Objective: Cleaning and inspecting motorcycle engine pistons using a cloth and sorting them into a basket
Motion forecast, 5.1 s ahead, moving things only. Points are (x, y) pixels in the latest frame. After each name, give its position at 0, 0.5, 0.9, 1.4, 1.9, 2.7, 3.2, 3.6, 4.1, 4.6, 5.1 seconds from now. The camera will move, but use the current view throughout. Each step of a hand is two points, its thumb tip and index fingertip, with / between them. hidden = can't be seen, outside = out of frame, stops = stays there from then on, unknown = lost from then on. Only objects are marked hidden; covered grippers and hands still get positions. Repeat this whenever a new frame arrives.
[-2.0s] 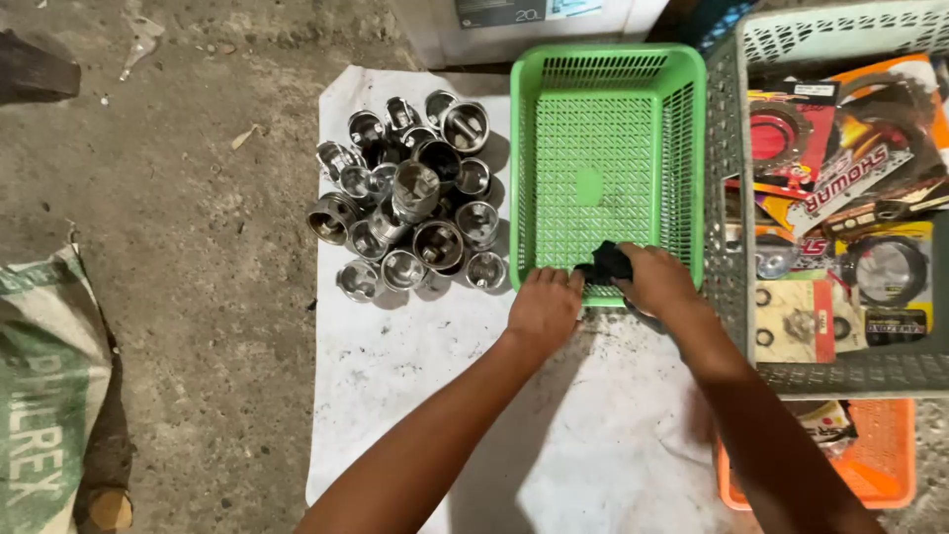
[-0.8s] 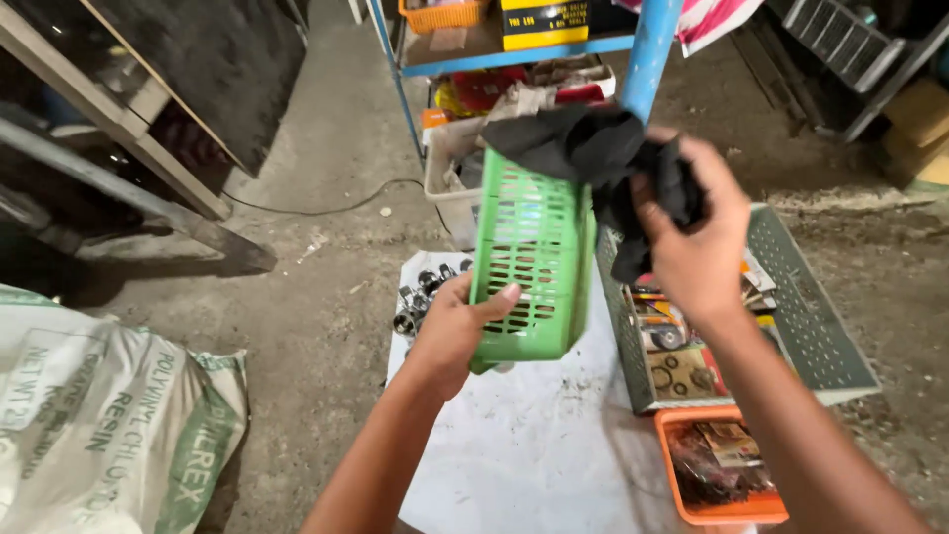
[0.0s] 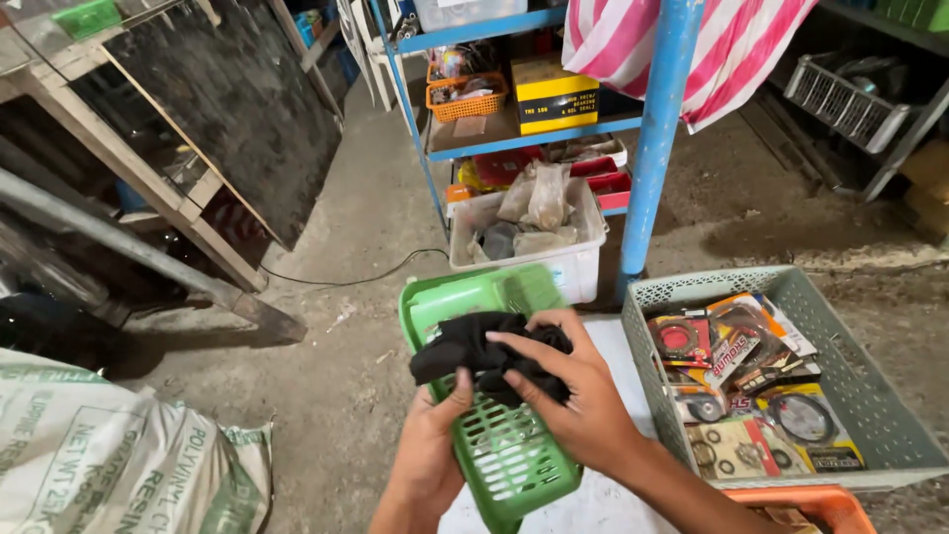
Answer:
green plastic basket: (501, 398) (516, 357) (490, 345) (522, 331) (552, 357) (546, 366) (543, 366) (547, 350) (564, 372) (551, 326) (568, 373)
black cloth: (486, 356) (604, 260) (551, 250) (502, 292) (668, 257) (652, 247) (625, 248) (518, 340) (653, 256) (516, 350) (725, 242)
left hand: (461, 377)/(482, 370) (457, 378)/(492, 379) (395, 375)/(436, 358) (438, 374)/(462, 375) (499, 445)/(484, 452) (482, 372)/(492, 391) (475, 380)/(481, 421) (482, 376)/(483, 422) (500, 387)/(504, 426) (478, 378)/(488, 416) (541, 441)/(508, 487)
right hand: (510, 381)/(496, 340) (595, 265)/(597, 253) (569, 284)/(566, 264) (507, 363)/(492, 320) (690, 226)/(670, 232) (680, 240)/(673, 251) (629, 264)/(623, 241) (509, 384)/(492, 340) (635, 258)/(652, 263) (508, 393)/(512, 367) (726, 224)/(733, 229)

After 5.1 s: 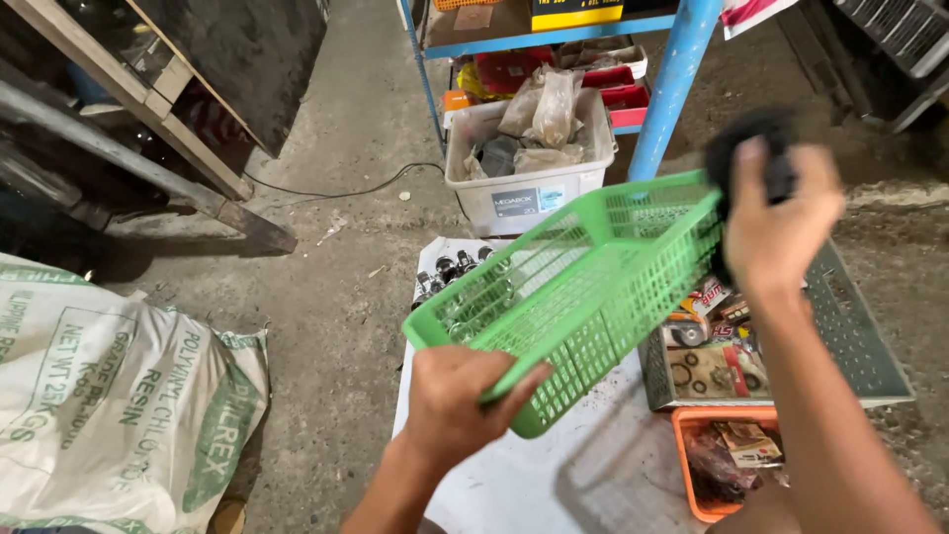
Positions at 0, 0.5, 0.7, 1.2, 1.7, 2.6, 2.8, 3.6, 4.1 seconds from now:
green plastic basket: (571, 297) (521, 248) (524, 275) (501, 254) (508, 238) (578, 154) (547, 190) (442, 213) (420, 212)
black cloth: (749, 171) (520, 282) (691, 181) (596, 228) (514, 332) (705, 192) (654, 228) (539, 311) (559, 264)
left hand: (539, 361)/(503, 402) (534, 351)/(495, 367) (568, 390)/(525, 395) (551, 369)/(506, 375) (525, 338)/(484, 362) (460, 297)/(436, 276) (505, 313)/(537, 283) (495, 283)/(495, 292) (476, 282)/(483, 273)
right hand: (753, 150)/(760, 155) (546, 317)/(519, 272) (697, 192)/(706, 175) (647, 252)/(616, 229) (536, 354)/(500, 301) (710, 213)/(712, 178) (655, 234)/(646, 214) (488, 321)/(489, 273) (539, 290)/(527, 238)

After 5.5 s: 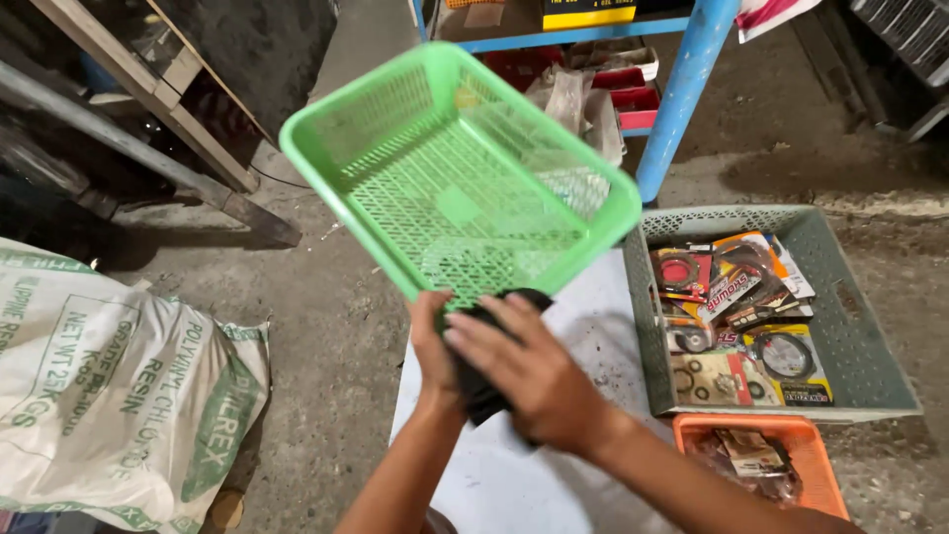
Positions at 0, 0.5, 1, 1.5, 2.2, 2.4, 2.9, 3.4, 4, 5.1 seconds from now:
green plastic basket: (457, 185) (439, 187) (493, 204) (500, 206) (554, 291) (547, 310) (546, 328) (560, 355) (563, 323) (570, 356)
black cloth: (492, 356) (550, 261) (749, 232) (569, 305) (617, 280) (596, 296) (610, 261) (533, 296) (646, 256) (618, 238)
left hand: (439, 299)/(457, 287) (398, 289)/(414, 269) (443, 298)/(448, 287) (435, 295)/(432, 262) (446, 271)/(441, 236) (583, 316)/(555, 320) (390, 250)/(409, 322) (443, 266)/(460, 330) (406, 286)/(453, 295) (556, 334)/(558, 335)
right hand: (485, 364)/(452, 330) (558, 302)/(528, 260) (801, 191)/(823, 183) (542, 346)/(543, 313) (610, 268)/(612, 261) (586, 300)/(590, 290) (617, 256)/(602, 245) (555, 311)/(540, 283) (652, 242)/(667, 267) (556, 316)/(554, 299)

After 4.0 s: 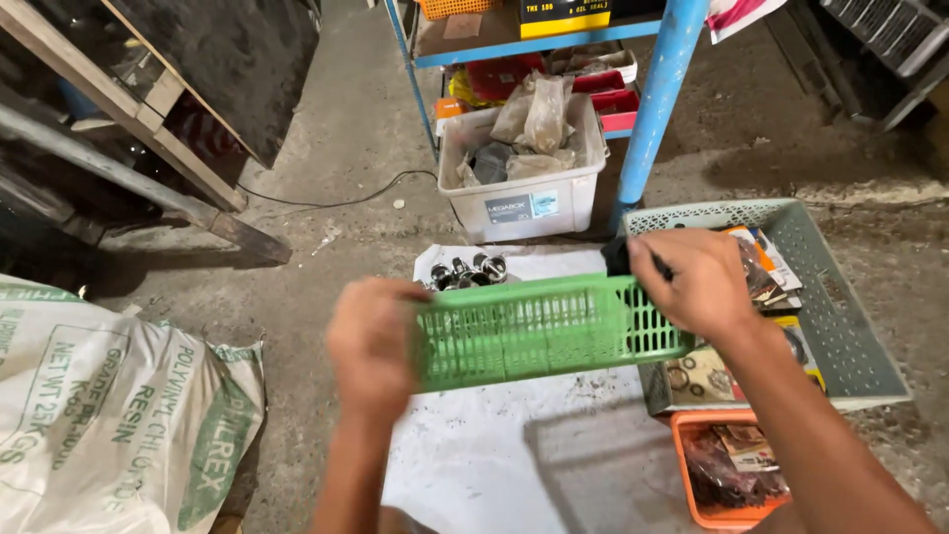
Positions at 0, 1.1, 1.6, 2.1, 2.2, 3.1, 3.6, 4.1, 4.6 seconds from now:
green plastic basket: (546, 329) (556, 361) (534, 319) (536, 314) (512, 307) (467, 272) (433, 246) (535, 293) (541, 286)
black cloth: (626, 258) (596, 242) (570, 212) (536, 269) (503, 296) (473, 332) (474, 388) (572, 278) (600, 226)
left hand: (386, 301)/(434, 307) (540, 340)/(543, 341) (527, 321)/(535, 310) (529, 320)/(525, 275) (486, 309)/(506, 281) (442, 295)/(464, 295) (357, 285)/(388, 285) (492, 295)/(508, 284) (489, 276)/(507, 297)
right hand: (630, 244)/(646, 268) (540, 322)/(536, 306) (570, 300)/(549, 237) (559, 323)/(541, 271) (516, 349)/(506, 307) (491, 367)/(481, 327) (492, 395)/(477, 371) (595, 282)/(590, 243) (562, 265)/(621, 204)

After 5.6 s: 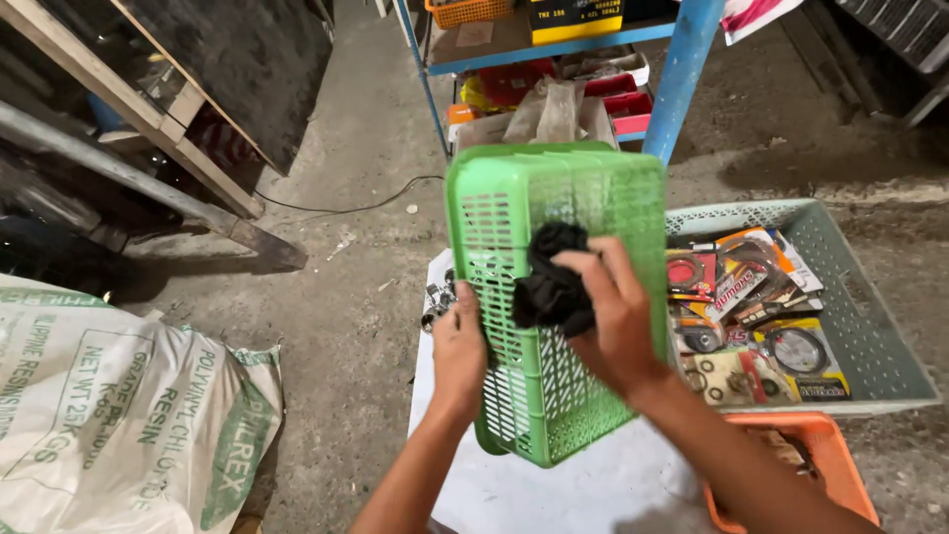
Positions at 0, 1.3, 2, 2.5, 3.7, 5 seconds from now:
green plastic basket: (556, 300) (529, 352) (516, 349) (540, 324) (516, 293) (515, 366)
black cloth: (553, 282) (648, 248) (557, 303) (627, 239) (651, 232) (552, 279)
left hand: (457, 282)/(492, 326) (469, 292)/(477, 319) (508, 303)/(507, 332) (556, 349)/(535, 363) (345, 273)/(391, 305) (433, 294)/(462, 356)
right hand: (553, 291)/(551, 257) (626, 230)/(643, 235) (545, 316)/(536, 287) (629, 254)/(623, 227) (621, 231)/(639, 224) (561, 314)/(532, 265)

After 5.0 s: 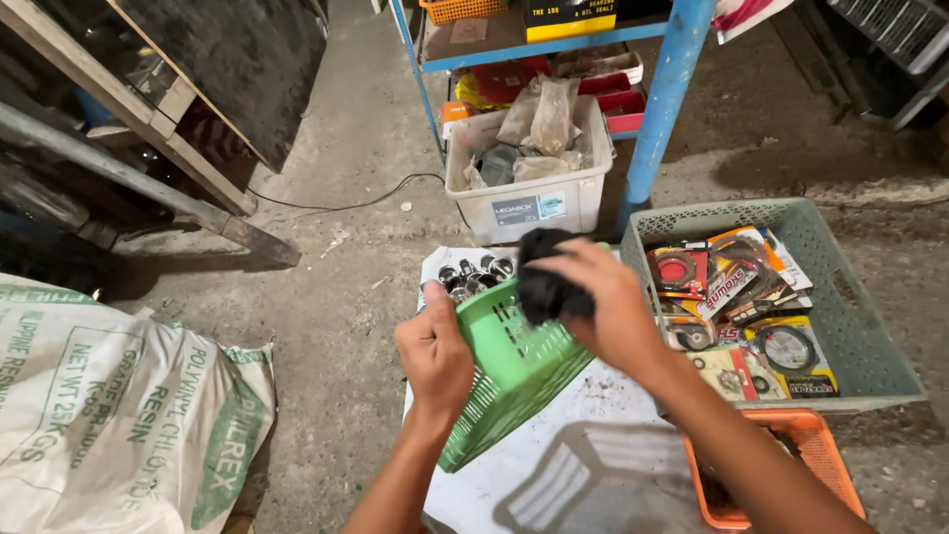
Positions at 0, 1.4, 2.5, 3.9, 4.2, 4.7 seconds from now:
green plastic basket: (512, 363) (502, 340) (497, 351) (506, 284) (502, 275) (569, 239)
black cloth: (549, 277) (598, 261) (588, 289) (694, 214) (698, 204) (461, 365)
left hand: (430, 291)/(459, 353) (396, 297)/(427, 356) (355, 291)/(393, 336) (319, 295)/(364, 305) (330, 288)/(360, 292) (382, 306)/(413, 302)
right hand: (557, 312)/(529, 263) (620, 286)/(591, 255) (561, 297)/(562, 277) (675, 216)/(670, 220) (689, 189)/(693, 193) (460, 392)/(448, 378)

